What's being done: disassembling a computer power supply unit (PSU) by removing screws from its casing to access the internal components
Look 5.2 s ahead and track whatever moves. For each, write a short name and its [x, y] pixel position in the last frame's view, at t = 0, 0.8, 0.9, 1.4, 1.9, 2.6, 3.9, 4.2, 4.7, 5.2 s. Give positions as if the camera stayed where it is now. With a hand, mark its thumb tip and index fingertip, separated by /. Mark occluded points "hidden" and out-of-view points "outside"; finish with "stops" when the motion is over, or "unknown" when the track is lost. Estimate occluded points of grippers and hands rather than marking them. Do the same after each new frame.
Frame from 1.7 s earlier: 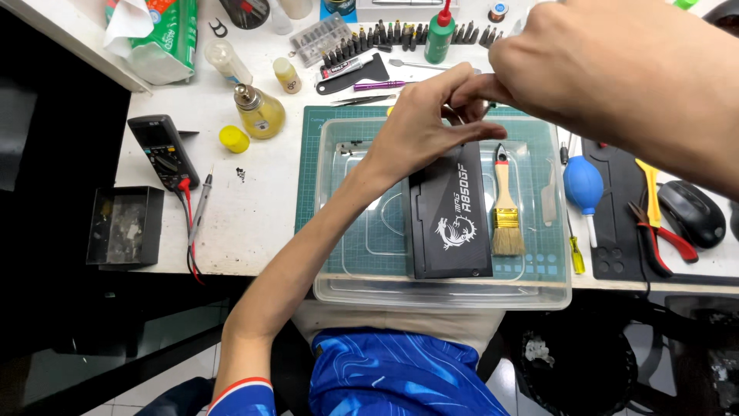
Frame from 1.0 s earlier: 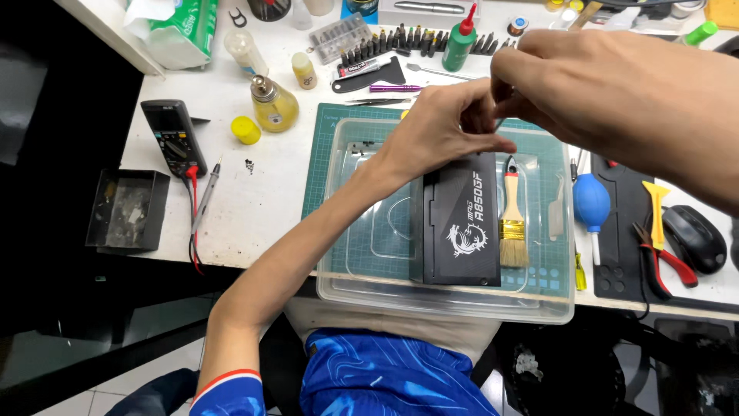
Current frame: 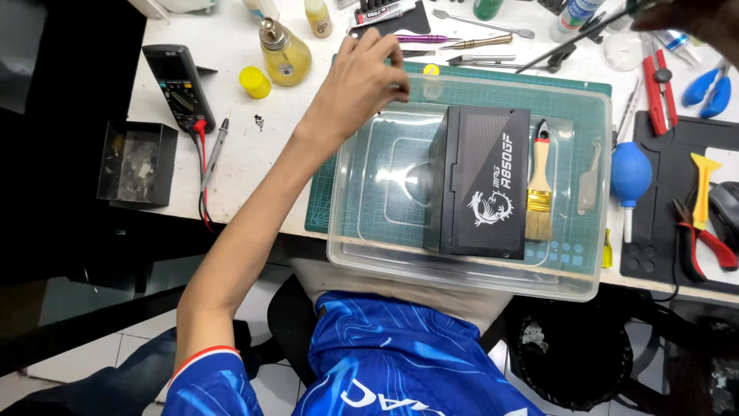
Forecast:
green-handled screwdriver: [591, 30] [612, 232] [610, 238] [594, 253] hidden hidden [576, 254] [590, 267] [592, 288] hidden
left hand: [407, 98]/[403, 91] [534, 262]/[558, 248] [534, 265]/[553, 252] [528, 267]/[541, 265] [528, 263]/[528, 257] [530, 261]/[526, 245] [519, 265]/[505, 268] [527, 267]/[544, 269] [549, 292]/[536, 278] [563, 302]/[516, 271]
right hand: [686, 26]/[671, 11] [553, 240]/[619, 226] [551, 244]/[618, 232] [532, 239]/[678, 306] [609, 240]/[608, 254] [576, 271]/[539, 271] [624, 275]/[554, 261] [506, 253]/[691, 294] [484, 285]/[683, 313] [516, 278]/[679, 271]

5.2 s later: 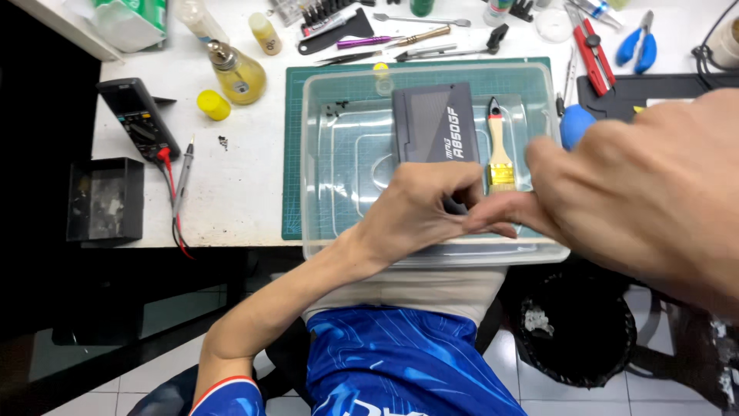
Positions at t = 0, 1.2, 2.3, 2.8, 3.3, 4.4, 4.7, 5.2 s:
green-handled screwdriver: hidden hidden hidden [526, 142] [526, 142] [526, 142] [526, 142] [524, 124]
black power supply unit with fan grille: [436, 144] [436, 144] [436, 144] [437, 152] [411, 173] [428, 136] [428, 145] [437, 140]
U-shaped black metal PSU cover: [439, 139] [439, 139] [439, 139] [439, 149] [413, 168] [429, 130] [430, 141] [438, 137]
left hand: [509, 239]/[464, 221] [485, 237]/[480, 209] [378, 106]/[380, 70] [426, 139]/[394, 90] [390, 170]/[362, 119] [406, 225]/[381, 184] [404, 226]/[389, 192] [404, 158]/[397, 94]
right hand: [471, 233]/[608, 192] [507, 217]/[566, 204] [514, 150]/[522, 112] [470, 148]/[462, 181] [437, 165]/[415, 222] [465, 137]/[436, 70] [456, 142]/[425, 82] [545, 155]/[535, 151]

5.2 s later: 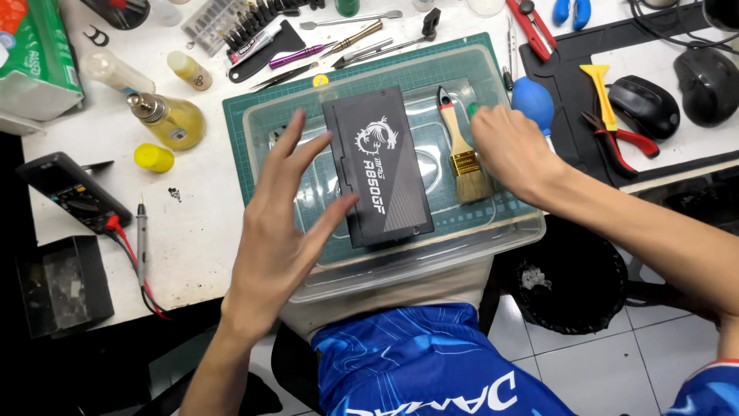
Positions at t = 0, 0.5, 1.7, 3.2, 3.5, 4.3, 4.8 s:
green-handled screwdriver: [473, 112] [471, 29] hidden [389, 44] [379, 54] stops
left hand: [352, 198]/[326, 136] [348, 89]/[358, 58] [384, 70]/[382, 76] [395, 68]/[368, 85] [393, 69]/[363, 88] [392, 59]/[396, 57] [402, 60]/[389, 58]
right hand: [502, 138]/[491, 135] [469, 29]/[489, 16] outside/[403, 4] [400, 25]/[376, 18] outside/[393, 16] outside/[388, 25] [388, 16]/[381, 41]

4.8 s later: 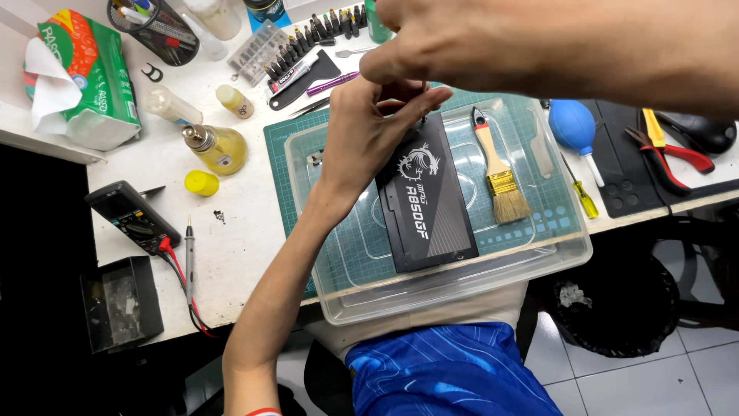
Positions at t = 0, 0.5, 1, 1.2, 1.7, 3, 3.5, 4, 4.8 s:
green-handled screwdriver: [425, 92] [426, 84] [421, 75] [421, 75] [424, 65] [478, 89] [498, 149] [522, 222] hidden
left hand: [442, 97]/[428, 94] [439, 105]/[447, 82] [432, 97]/[436, 96] [439, 103]/[418, 104] [431, 98]/[449, 69] [305, 150]/[313, 147] [466, 244]/[476, 213] [461, 251]/[477, 238] [440, 259]/[459, 252]
right hand: [426, 53]/[420, 78] [440, 46]/[436, 41] [388, 60]/[440, 49] [441, 32]/[420, 59] [461, 19]/[427, 41] [478, 101]/[484, 75] unknown

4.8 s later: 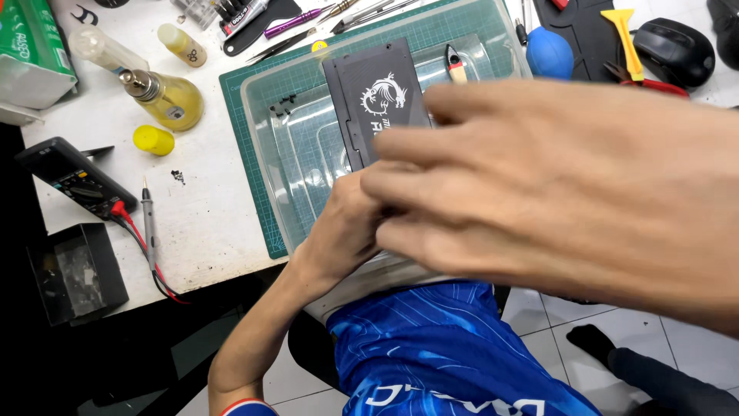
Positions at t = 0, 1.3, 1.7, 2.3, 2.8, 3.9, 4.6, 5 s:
green-handled screwdriver: hidden [438, 156] [498, 132] [568, 104] hidden [490, 109] stops
black power supply unit with fan grille: [379, 110] [379, 110] [379, 110] [379, 110] [379, 110] [386, 155] [380, 162] [379, 161]
U-shaped black metal PSU cover: [379, 106] [379, 106] [379, 106] [379, 106] [379, 106] [382, 154] [370, 159] [357, 168]
left hand: [398, 204]/[418, 195] [423, 194]/[408, 192] [431, 199]/[416, 188] [286, 108]/[279, 109] [301, 119]/[291, 75] [354, 170]/[316, 153] [334, 165]/[320, 167] [328, 165]/[310, 162]
right hand: [581, 215]/[521, 188] [553, 252]/[614, 129] unknown

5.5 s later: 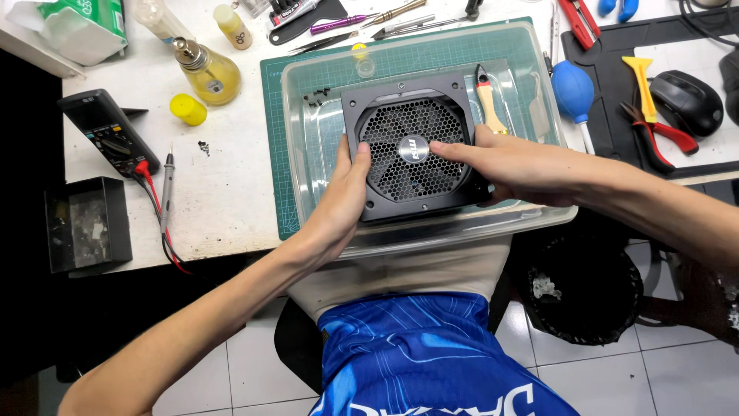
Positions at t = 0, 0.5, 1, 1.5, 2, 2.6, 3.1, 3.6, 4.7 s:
U-shaped black metal PSU cover: [411, 147] [419, 153] [449, 154] [443, 107] [444, 129] [438, 99] [431, 80] [418, 74] [442, 51]
left hand: [363, 142]/[343, 138] [368, 129]/[349, 123] [376, 124]/[379, 108] [348, 80]/[327, 15] [298, 179]/[338, 89] [415, 199]/[358, 147] [409, 210]/[343, 140] [358, 192]/[294, 86] [359, 160]/[297, 52]
right hand: [442, 142]/[465, 154] [432, 135]/[452, 152] [458, 120]/[447, 151] [538, 59]/[552, 98] [568, 131]/[488, 88] [492, 159]/[479, 108] [521, 132]/[509, 90] [532, 146]/[523, 96] [508, 133]/[515, 42]

